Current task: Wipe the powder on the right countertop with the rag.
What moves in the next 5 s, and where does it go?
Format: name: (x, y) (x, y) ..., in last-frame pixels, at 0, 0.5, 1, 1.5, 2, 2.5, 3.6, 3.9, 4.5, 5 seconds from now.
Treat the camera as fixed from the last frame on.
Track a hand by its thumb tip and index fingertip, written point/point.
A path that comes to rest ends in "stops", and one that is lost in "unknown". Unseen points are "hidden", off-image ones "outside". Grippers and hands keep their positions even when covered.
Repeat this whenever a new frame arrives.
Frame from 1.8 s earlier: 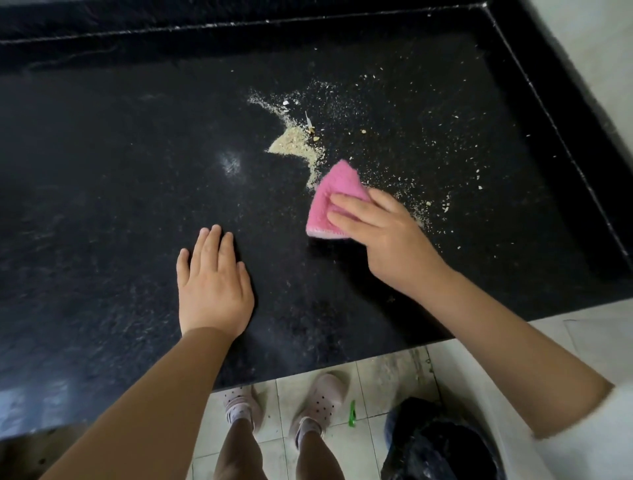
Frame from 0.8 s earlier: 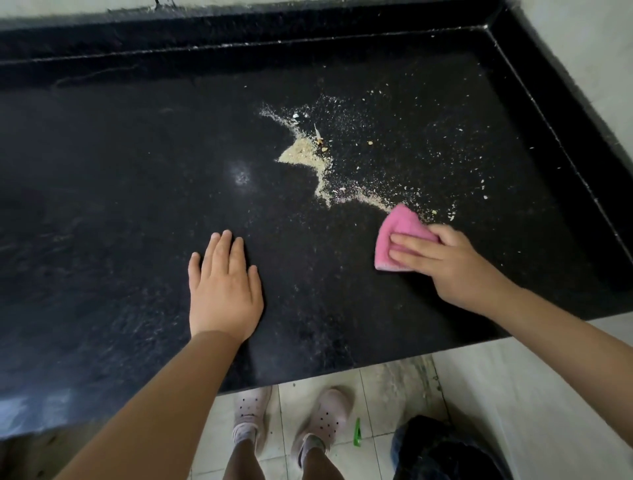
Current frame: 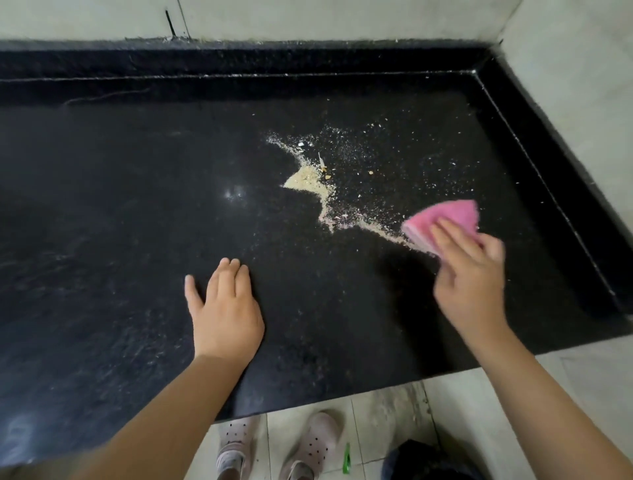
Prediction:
pink rag: (444, 225) (454, 250) (549, 237) (530, 189) (453, 189) (457, 183) (503, 144) (441, 150) (421, 140) (436, 127)
left hand: (241, 294)/(238, 281) (310, 269)/(287, 247) (313, 266)/(289, 238) (313, 267)/(288, 247) (312, 207)/(304, 219) (340, 108)/(334, 95) (338, 107)/(336, 92) (331, 112)/(334, 94) (328, 112)/(336, 91) (331, 111)/(337, 89)
right hand: (455, 258)/(433, 227) (438, 267)/(444, 239) (523, 257)/(532, 235) (527, 217)/(522, 189) (454, 209)/(448, 181) (453, 204)/(447, 181) (499, 171)/(498, 144) (429, 182)/(428, 152) (417, 179)/(412, 144) (437, 157)/(429, 127)

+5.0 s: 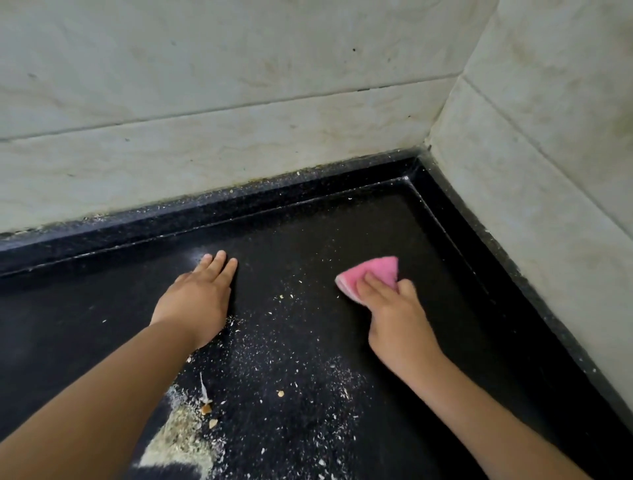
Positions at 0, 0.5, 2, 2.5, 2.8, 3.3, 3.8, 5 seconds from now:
pink rag: (369, 277) (400, 219) (362, 189) (306, 205) (280, 247) (342, 212) (302, 271) (413, 309)
left hand: (225, 280)/(232, 244) (229, 278)/(231, 245) (229, 281)/(229, 245) (228, 282)/(228, 245) (228, 281)/(223, 245) (207, 277)/(202, 236) (162, 307)/(158, 271) (165, 306)/(161, 273)
right hand: (378, 321)/(360, 279) (405, 251)/(392, 218) (367, 205)/(352, 188) (314, 220)/(297, 203) (294, 255)/(264, 244) (355, 227)/(324, 207) (321, 293)/(289, 270) (417, 352)/(400, 317)

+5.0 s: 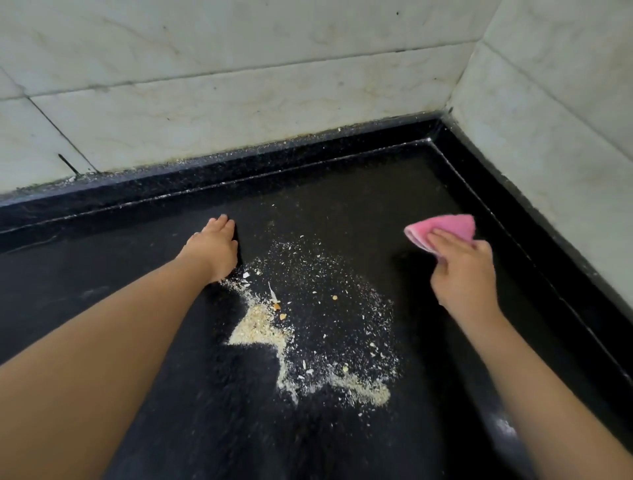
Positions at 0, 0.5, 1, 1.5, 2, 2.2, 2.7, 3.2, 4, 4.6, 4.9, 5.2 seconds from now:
pink rag: (441, 233) (353, 191) (255, 214) (174, 215) (190, 237) (232, 283) (260, 199) (288, 202) (329, 269) (360, 301) (423, 267) (361, 324)
left hand: (233, 237)/(226, 213) (168, 266)/(163, 264) (117, 265)/(110, 242) (113, 259)/(104, 235) (117, 265)/(106, 240) (117, 266)/(107, 241) (117, 266)/(107, 241) (116, 265)/(107, 240) (184, 304)/(175, 278) (185, 306)/(177, 281) stops
right hand: (446, 266)/(429, 243) (360, 206)/(338, 185) (273, 226)/(243, 220) (202, 225)/(164, 223) (220, 237)/(185, 251) (262, 289)/(224, 298) (284, 213)/(256, 211) (310, 220)/(286, 218) (356, 289)/(322, 280) (388, 330)/(357, 306) (432, 312)/(416, 278) (367, 373)/(350, 330)

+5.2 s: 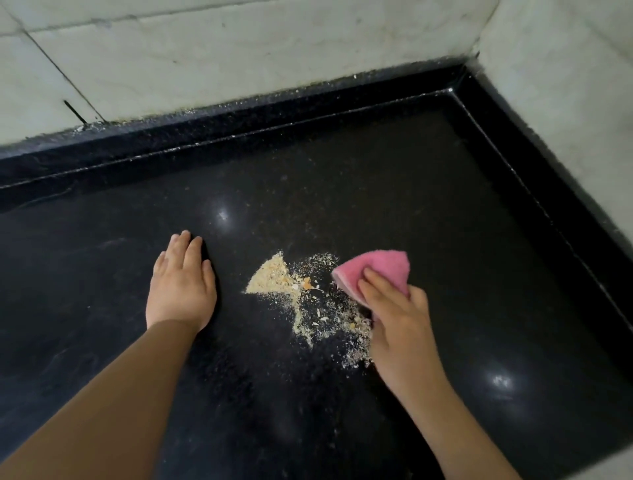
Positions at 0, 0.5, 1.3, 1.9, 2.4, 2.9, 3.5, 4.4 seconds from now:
pink rag: (374, 276) (384, 321) (349, 279) (330, 247) (347, 232) (266, 235) (231, 252) (288, 371)
left hand: (203, 259)/(192, 236) (203, 257)/(192, 232) (203, 254)/(192, 227) (204, 252)/(193, 225) (204, 253)/(192, 226) (201, 317)/(186, 293) (190, 329)/(177, 293) (190, 324)/(175, 300)
right hand: (378, 322)/(363, 281) (361, 357)/(366, 321) (348, 307)/(334, 276) (345, 271)/(327, 258) (357, 246)/(329, 227) (298, 250)/(260, 245) (267, 265)/(225, 260) (331, 369)/(290, 386)

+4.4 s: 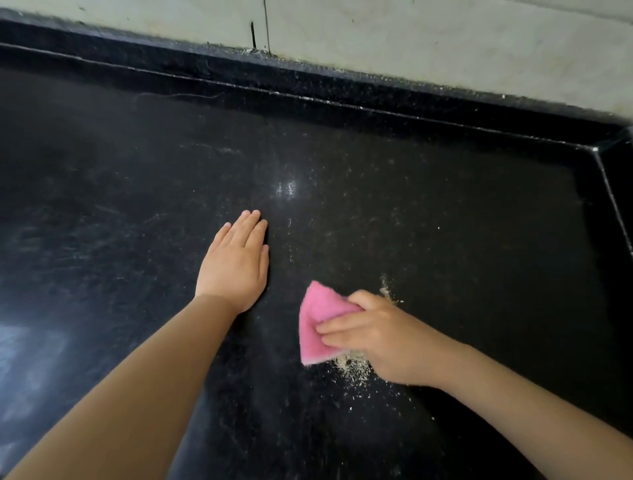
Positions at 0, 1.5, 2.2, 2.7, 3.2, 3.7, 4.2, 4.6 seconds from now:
pink rag: (325, 323) (390, 269) (495, 350) (454, 321) (340, 353) (340, 293) (390, 262) (331, 302)
left hand: (265, 241)/(257, 219) (293, 261)/(284, 241) (278, 261)/(276, 265) (224, 280)/(225, 263) (233, 294)/(238, 269) (231, 292)/(234, 277) (228, 291)/(234, 276) (225, 284)/(233, 282)
right hand: (364, 342)/(322, 336) (413, 299)/(380, 280) (485, 396)/(479, 357) (440, 345)/(442, 302) (346, 392)/(320, 357) (349, 331)/(326, 304) (399, 293)/(384, 262) (344, 337)/(319, 309)

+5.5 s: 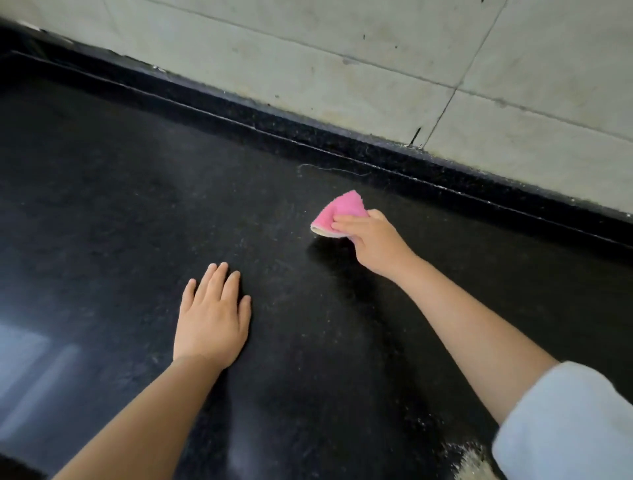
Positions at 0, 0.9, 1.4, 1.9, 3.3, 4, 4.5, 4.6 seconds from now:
pink rag: (339, 216) (399, 363) (384, 446) (437, 422) outside (567, 329) outside outside
left hand: (243, 292)/(232, 267) (247, 307)/(236, 293) (300, 371)/(292, 363) (369, 426)/(355, 408) (408, 410)/(388, 380) (404, 405)/(388, 379) (408, 407)/(390, 383) (409, 410)/(389, 386)
right hand: (357, 232)/(334, 216) (420, 375)/(385, 363) (416, 448)/(373, 450) (465, 436)/(426, 417) outside (574, 358)/(552, 323) outside/(603, 474) outside

